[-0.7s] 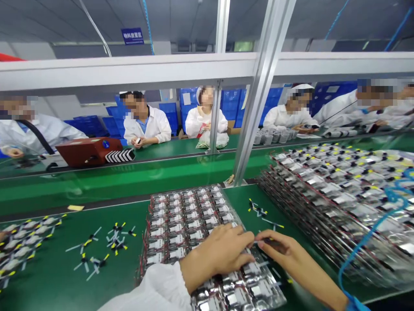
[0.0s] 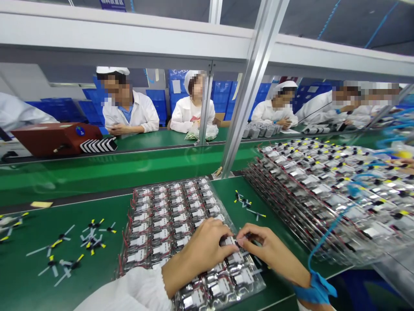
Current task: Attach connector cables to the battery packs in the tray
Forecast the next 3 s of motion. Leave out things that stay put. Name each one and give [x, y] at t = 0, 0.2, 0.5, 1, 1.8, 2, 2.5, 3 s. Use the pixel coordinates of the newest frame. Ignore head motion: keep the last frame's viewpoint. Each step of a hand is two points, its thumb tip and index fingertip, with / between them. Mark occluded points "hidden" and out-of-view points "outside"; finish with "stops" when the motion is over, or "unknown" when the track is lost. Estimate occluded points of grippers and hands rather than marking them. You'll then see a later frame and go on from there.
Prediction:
connector cable with yellow tip: [238, 238] [237, 238] [237, 238] [239, 238] [247, 236] [245, 237] [245, 234] [246, 234]
left hand: [239, 251]/[233, 240] [240, 251]/[233, 240] [242, 249]/[233, 241] [241, 250]/[233, 241] [241, 251]/[232, 241] [241, 251]/[232, 241] [239, 252]/[233, 241] [233, 267]/[241, 271]
right hand: [236, 237]/[238, 243] [236, 237]/[237, 243] [235, 237]/[237, 243] [234, 237]/[237, 244] [237, 238]/[238, 242] [236, 238]/[237, 243] [242, 239]/[238, 234] [256, 248]/[253, 250]

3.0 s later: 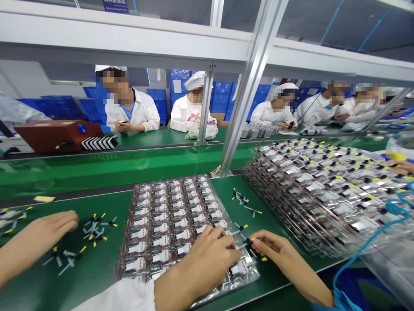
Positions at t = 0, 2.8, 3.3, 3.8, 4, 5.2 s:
connector cable with yellow tip: hidden hidden hidden [210, 257] [207, 241] [239, 216]

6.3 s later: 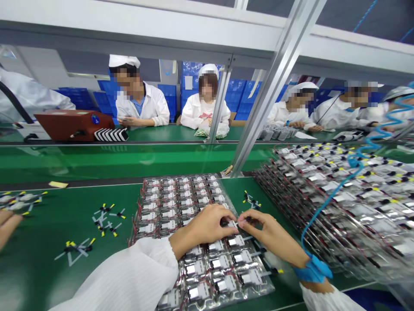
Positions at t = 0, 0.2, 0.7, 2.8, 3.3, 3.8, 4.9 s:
connector cable with yellow tip: [240, 222] [240, 222] [239, 222] [249, 226] stops
connector cable with yellow tip: hidden hidden hidden [143, 218] [257, 204] [245, 206] [239, 209]
left hand: [239, 235]/[238, 223] [239, 234]/[238, 223] [239, 235]/[238, 215] [137, 224]/[141, 226] [238, 210]/[242, 207] [226, 218]/[231, 217] [234, 218]/[234, 211]

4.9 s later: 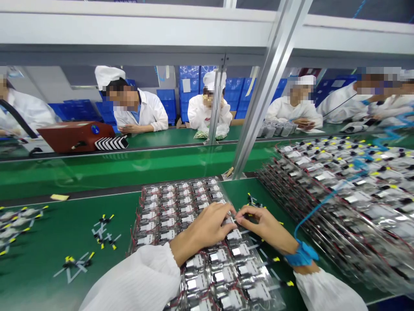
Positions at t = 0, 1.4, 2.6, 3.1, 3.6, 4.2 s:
connector cable with yellow tip: hidden hidden [98, 235] [74, 245] [212, 266] [250, 202]
left hand: [236, 226]/[236, 217] [235, 234]/[233, 218] [96, 241]/[106, 233] [68, 253]/[75, 245] [229, 273]/[216, 252] [220, 213]/[229, 213]

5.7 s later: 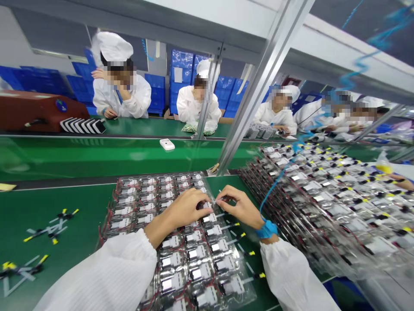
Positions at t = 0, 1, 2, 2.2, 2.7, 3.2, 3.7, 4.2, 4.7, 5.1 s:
right hand: [217, 201]/[216, 202] [215, 203]/[214, 205] [213, 203]/[213, 205] [213, 203]/[213, 205] [213, 204]/[212, 206] [213, 205]/[213, 208] [214, 204]/[213, 206] [213, 204]/[212, 207] [228, 187]/[222, 185] [225, 187]/[221, 188]

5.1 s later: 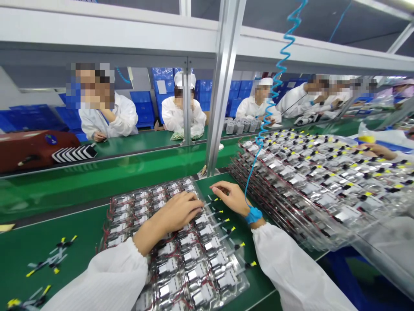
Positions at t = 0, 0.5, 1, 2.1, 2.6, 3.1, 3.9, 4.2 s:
connector cable with yellow tip: hidden hidden outside hidden hidden [171, 222] [199, 187] [196, 184]
left hand: [199, 209]/[204, 210] [141, 226]/[156, 217] outside/[49, 299] unknown
right hand: [213, 188]/[211, 190] [217, 185]/[214, 190] [212, 194]/[213, 197] [227, 202]/[226, 206] [236, 227]/[234, 231] [210, 235]/[194, 211] [199, 181]/[202, 180] [196, 187]/[196, 185]

